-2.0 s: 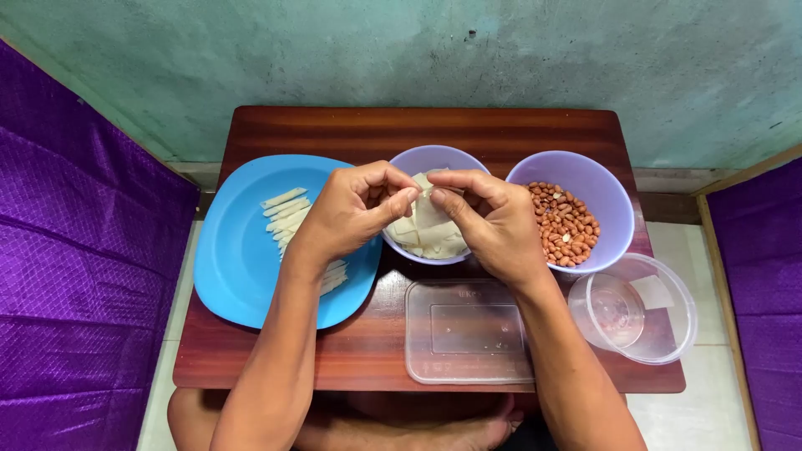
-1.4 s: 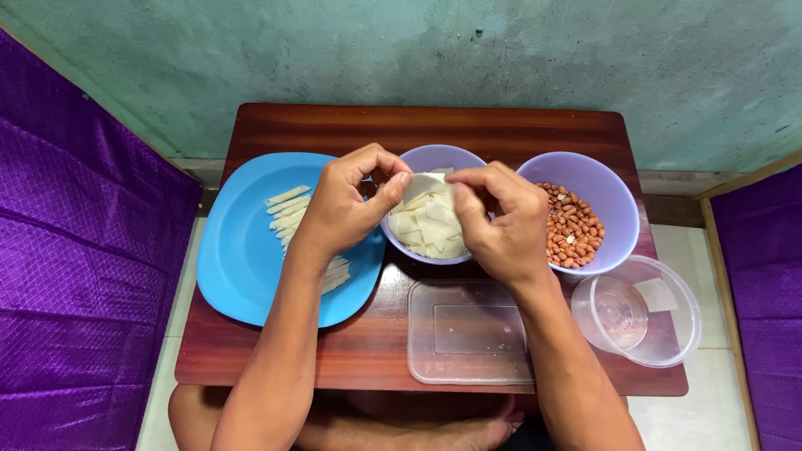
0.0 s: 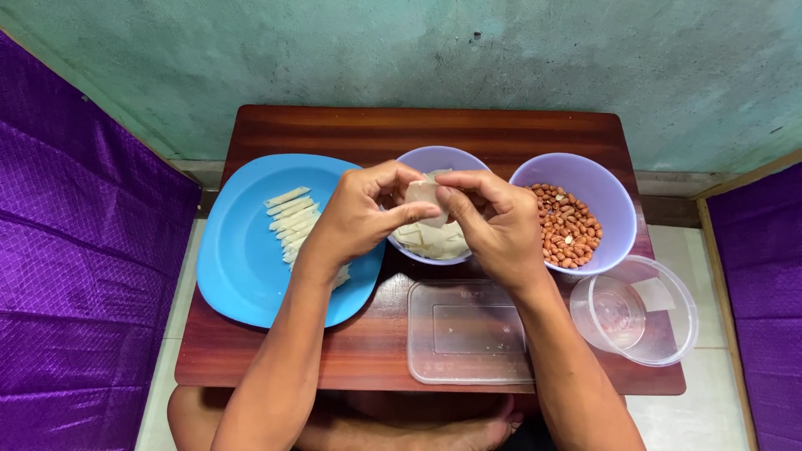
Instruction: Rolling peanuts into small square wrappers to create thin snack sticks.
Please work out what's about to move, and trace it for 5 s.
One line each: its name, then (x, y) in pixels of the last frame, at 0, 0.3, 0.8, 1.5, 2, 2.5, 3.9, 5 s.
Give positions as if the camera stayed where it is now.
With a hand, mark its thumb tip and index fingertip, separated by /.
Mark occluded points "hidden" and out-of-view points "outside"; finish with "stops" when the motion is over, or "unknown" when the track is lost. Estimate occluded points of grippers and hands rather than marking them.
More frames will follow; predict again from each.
small square white wrapper: (426, 200) (442, 195) (443, 200) (463, 240) (464, 313) (481, 323) stops
left hand: (436, 213)/(429, 200) (422, 193)/(424, 186) (441, 210)/(446, 180) (441, 234)/(446, 242) (447, 311)/(452, 308) (458, 305)/(467, 300) (532, 202)/(527, 192) (531, 206)/(528, 194)
right hand: (442, 191)/(437, 179) (463, 176)/(459, 168) (455, 198)/(446, 172) (487, 227)/(496, 175) (473, 330)/(479, 316) (512, 322)/(505, 311) (546, 240)/(537, 199) (602, 197)/(591, 192)

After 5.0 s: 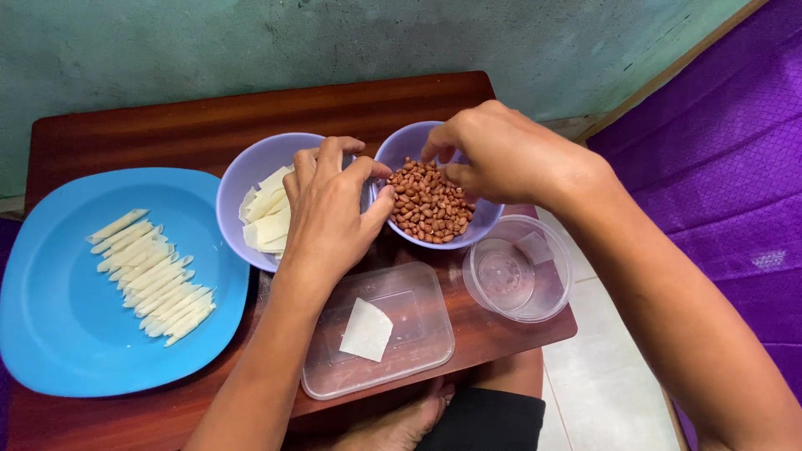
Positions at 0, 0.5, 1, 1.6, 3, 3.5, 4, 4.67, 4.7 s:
small square white wrapper: (366, 330) (366, 330) (366, 330) (366, 330) (366, 330) (366, 330) (366, 330) (367, 310) (367, 309)
left hand: (387, 193)/(383, 180) (388, 191)/(383, 178) (388, 193)/(384, 180) (387, 194)/(382, 181) (388, 196)/(382, 182) (388, 197)/(382, 183) (378, 244)/(372, 238) (366, 341)/(366, 326) (366, 340)/(367, 325)
right hand: (450, 170)/(441, 166) (459, 169)/(456, 171) (453, 170)/(478, 186) (430, 184)/(426, 178) (450, 211)/(456, 207) (436, 208)/(457, 205) (401, 330)/(401, 319) (390, 335)/(384, 325) (388, 337)/(382, 328)

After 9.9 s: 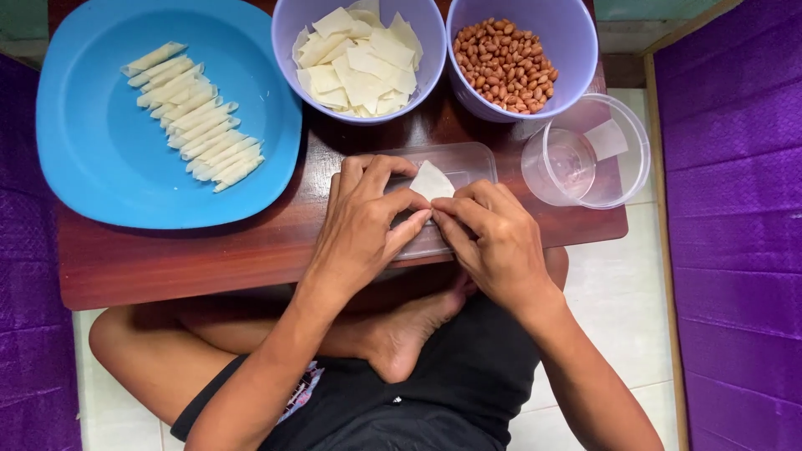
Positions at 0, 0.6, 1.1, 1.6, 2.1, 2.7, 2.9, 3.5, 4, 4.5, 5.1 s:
small square white wrapper: (431, 184) (430, 184) (429, 186) (426, 185) (425, 189) (421, 191) (419, 192) (415, 195) (449, 219) (461, 246) (458, 280)
pinch of reddish-brown peanuts: hidden hidden hidden hidden hidden hidden hidden hidden (452, 218) (464, 245) hidden
left hand: (429, 216)/(425, 212) (428, 212)/(423, 203) (426, 210)/(424, 203) (425, 207)/(421, 198) (423, 212)/(419, 206) (419, 208)/(414, 201) (419, 208)/(412, 196) (402, 187)/(404, 176) (443, 242)/(443, 227) (435, 250)/(441, 244) (426, 287)/(436, 273)
right hand: (439, 213)/(438, 209) (438, 207)/(435, 205) (438, 205)/(436, 203) (438, 201)/(435, 200) (436, 204)/(436, 206) (433, 197)/(434, 200) (433, 197)/(432, 198) (431, 191)/(429, 192) (445, 227)/(446, 220) (446, 257)/(456, 240) (453, 279)/(473, 272)

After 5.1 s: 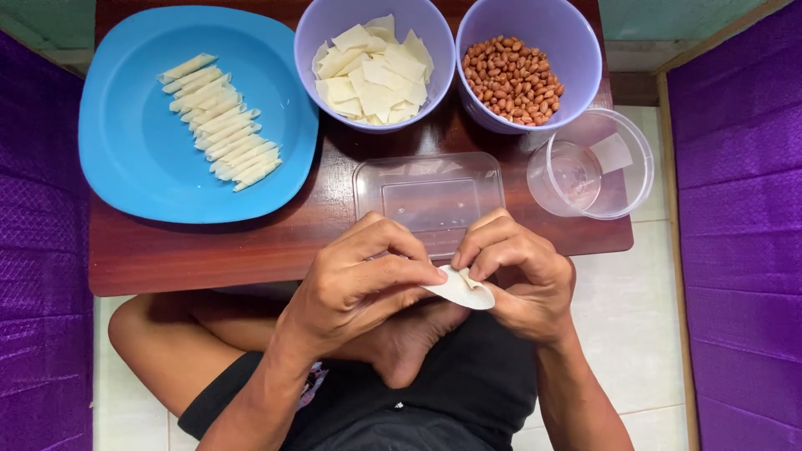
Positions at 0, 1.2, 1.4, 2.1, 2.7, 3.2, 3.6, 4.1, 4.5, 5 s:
small square white wrapper: (461, 289) (468, 280) (471, 277) (462, 268) (453, 273) (447, 282) (446, 284) (451, 278) (467, 275) (442, 229)
left hand: (430, 295)/(440, 282) (444, 287)/(449, 268) (446, 282)/(448, 265) (441, 268)/(438, 251) (425, 275)/(415, 261) (414, 278)/(405, 261) (415, 277)/(407, 260) (419, 280)/(409, 265) (439, 300)/(435, 283) (458, 265)/(458, 246)
right hand: (456, 288)/(476, 282) (458, 283)/(461, 274) (461, 281)/(459, 269) (451, 275)/(461, 263) (455, 277)/(476, 250) (442, 293)/(469, 285) (439, 295)/(455, 287) (448, 287)/(456, 279) (472, 280)/(459, 270) (453, 254)/(448, 235)

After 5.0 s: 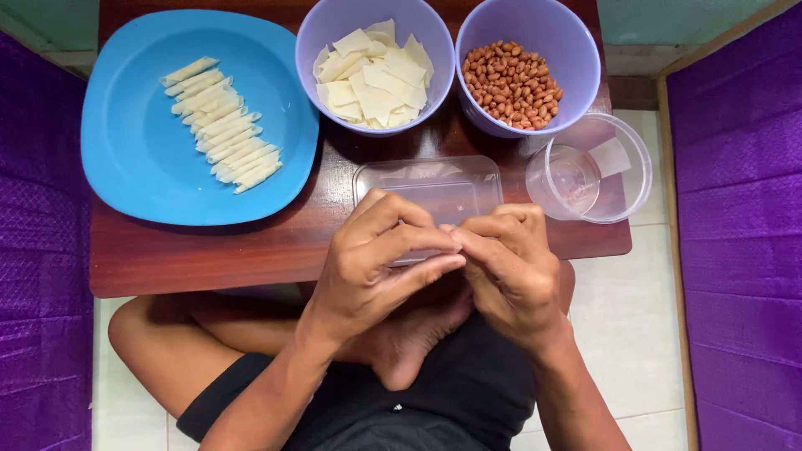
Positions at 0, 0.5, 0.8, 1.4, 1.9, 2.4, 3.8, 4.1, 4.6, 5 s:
small square white wrapper: (441, 230) (421, 194) (423, 205) (421, 210) (416, 211) (411, 209) (401, 208) (405, 205) (393, 221) (420, 244)
left hand: (456, 264)/(457, 246) (424, 211)/(415, 163) (418, 214)/(418, 201) (418, 228)/(414, 219) (415, 228)/(408, 227) (413, 225)/(408, 225) (405, 218)/(397, 220) (405, 215)/(393, 218) (371, 199)/(383, 192) (410, 250)/(414, 232)
right hand: (452, 255)/(447, 236) (440, 204)/(436, 185) (437, 214)/(430, 199) (431, 220)/(428, 221) (430, 224)/(431, 223) (423, 218)/(428, 220) (415, 205)/(426, 213) (414, 208)/(419, 213) (406, 210)/(407, 211) (415, 244)/(410, 253)

